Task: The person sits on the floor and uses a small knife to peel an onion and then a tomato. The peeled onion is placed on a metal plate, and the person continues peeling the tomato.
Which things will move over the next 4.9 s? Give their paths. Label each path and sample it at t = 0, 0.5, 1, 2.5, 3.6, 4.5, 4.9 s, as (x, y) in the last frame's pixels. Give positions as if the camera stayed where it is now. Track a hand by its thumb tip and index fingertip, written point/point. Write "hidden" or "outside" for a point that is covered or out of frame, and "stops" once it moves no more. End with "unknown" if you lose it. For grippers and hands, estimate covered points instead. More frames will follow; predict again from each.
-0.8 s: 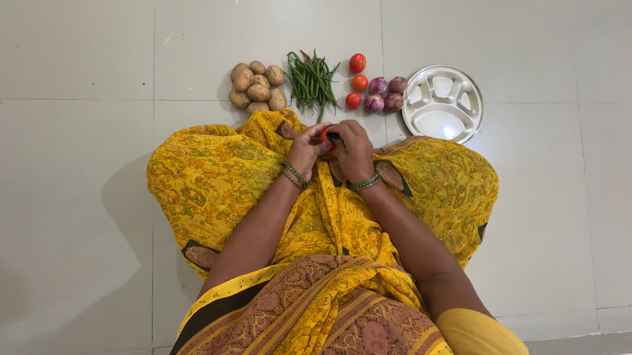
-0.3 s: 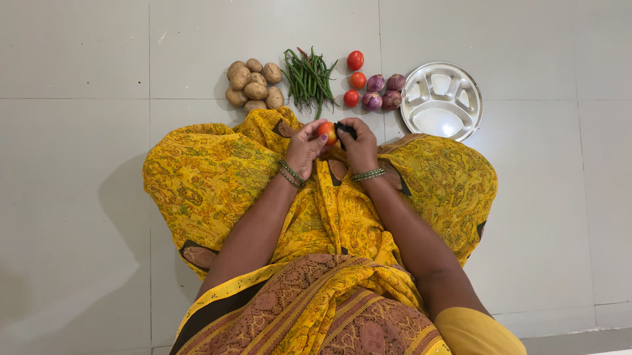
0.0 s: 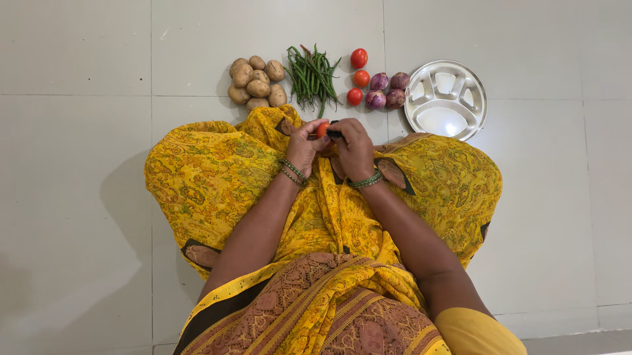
small black cloth-like tool: (334, 131) (348, 131) (345, 124) (335, 131) (350, 131) (352, 133) (338, 135)
right hand: (340, 139)/(335, 127) (344, 127)/(343, 122) (344, 126)/(344, 119) (339, 137)/(335, 127) (344, 128)/(345, 123) (345, 129)/(345, 124) (340, 137)/(337, 128)

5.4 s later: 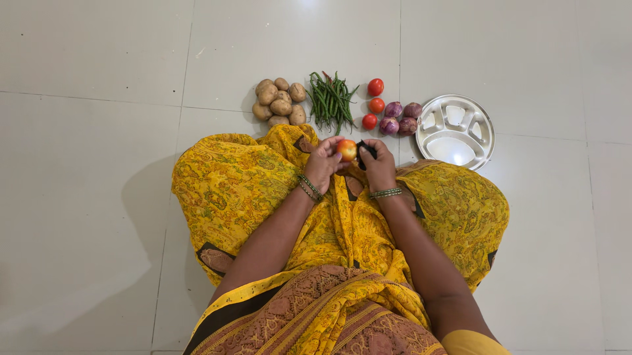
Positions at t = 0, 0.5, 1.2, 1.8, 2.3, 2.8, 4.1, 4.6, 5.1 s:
red-orange tomato: (346, 150) (348, 157) (344, 156) (334, 147) (344, 153) (347, 160) (350, 155) (397, 129) (433, 134)
small black cloth-like tool: (364, 153) (364, 148) (358, 146) (341, 144) (361, 153) (356, 147) (363, 154) hidden hidden
left hand: (343, 153)/(344, 138) (345, 159)/(346, 144) (346, 161)/(346, 143) (340, 152)/(335, 137) (343, 156)/(341, 142) (348, 164)/(348, 146) (355, 171)/(349, 146) (284, 121)/(279, 68) (294, 64)/(298, 50)
right hand: (361, 148)/(361, 145) (360, 145)/(359, 142) (355, 147)/(355, 141) (346, 156)/(343, 147) (359, 149)/(359, 143) (354, 148)/(355, 143) (349, 153)/(351, 146) (390, 135)/(397, 126) (437, 129)/(443, 128)

